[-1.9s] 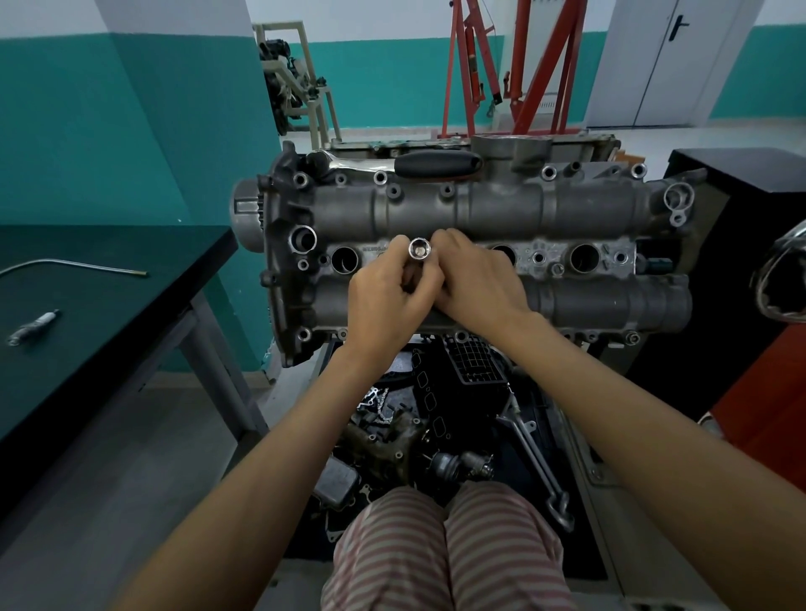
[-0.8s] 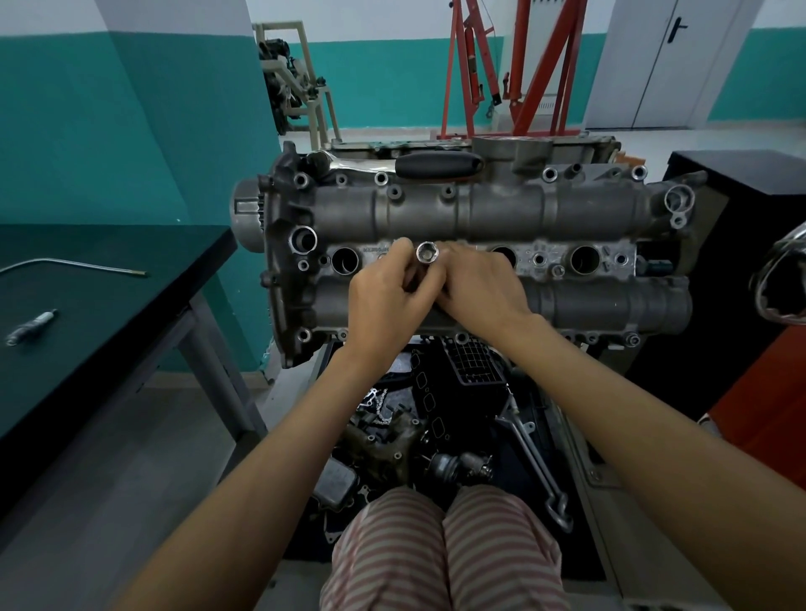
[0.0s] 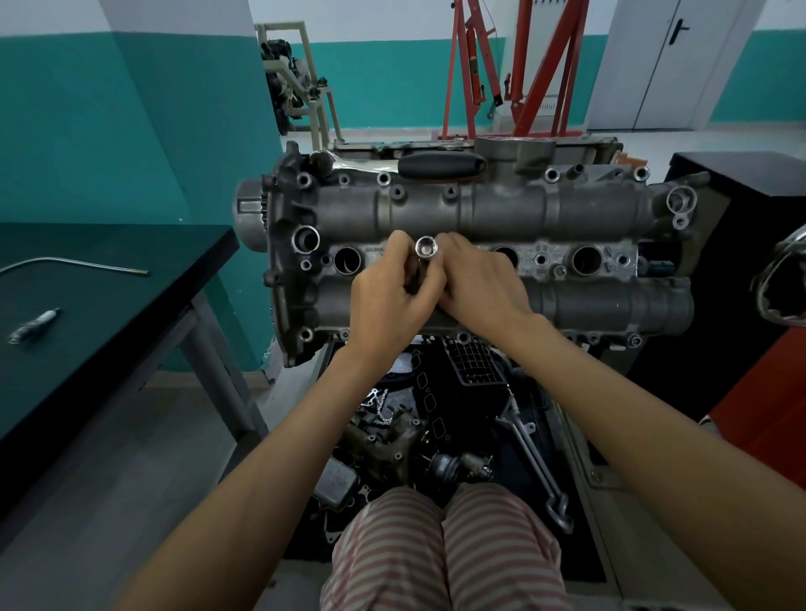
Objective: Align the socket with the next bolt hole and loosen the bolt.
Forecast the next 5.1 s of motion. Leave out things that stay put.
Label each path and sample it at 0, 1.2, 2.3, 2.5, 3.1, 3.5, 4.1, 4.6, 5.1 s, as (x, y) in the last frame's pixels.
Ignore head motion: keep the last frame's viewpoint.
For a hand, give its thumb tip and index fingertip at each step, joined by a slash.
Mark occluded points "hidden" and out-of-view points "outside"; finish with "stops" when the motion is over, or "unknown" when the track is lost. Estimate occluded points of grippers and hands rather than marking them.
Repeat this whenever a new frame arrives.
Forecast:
right hand: (420, 261)/(436, 252) (423, 264)/(431, 264) (423, 264)/(435, 259) (419, 266)/(435, 256) (419, 266)/(435, 269) (413, 271)/(431, 263) stops

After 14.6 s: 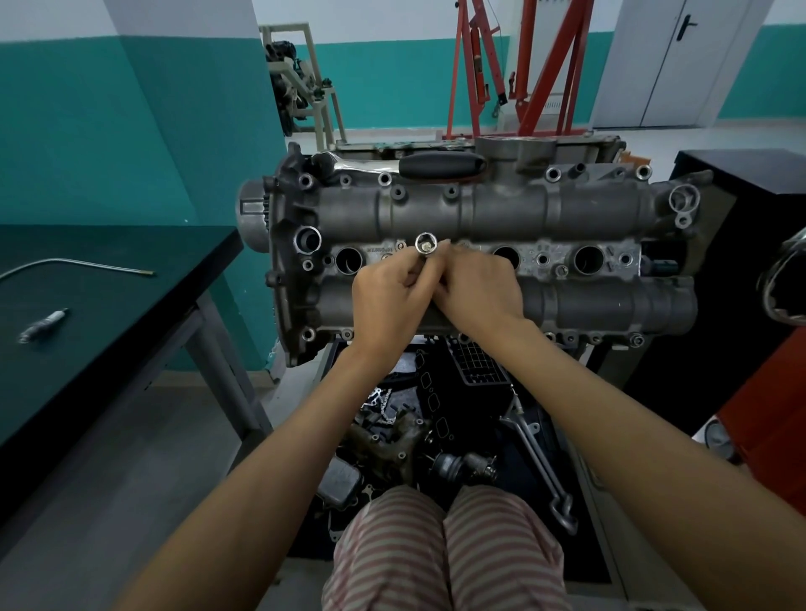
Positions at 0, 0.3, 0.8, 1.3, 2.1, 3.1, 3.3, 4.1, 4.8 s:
left hand: (440, 243)/(415, 288) (437, 255)/(417, 279) (443, 253)/(418, 280) (442, 244)/(415, 280) (435, 247)/(415, 281) (443, 252)/(417, 278) (430, 251)/(416, 271) (437, 252)/(419, 274) (434, 250)/(413, 277)

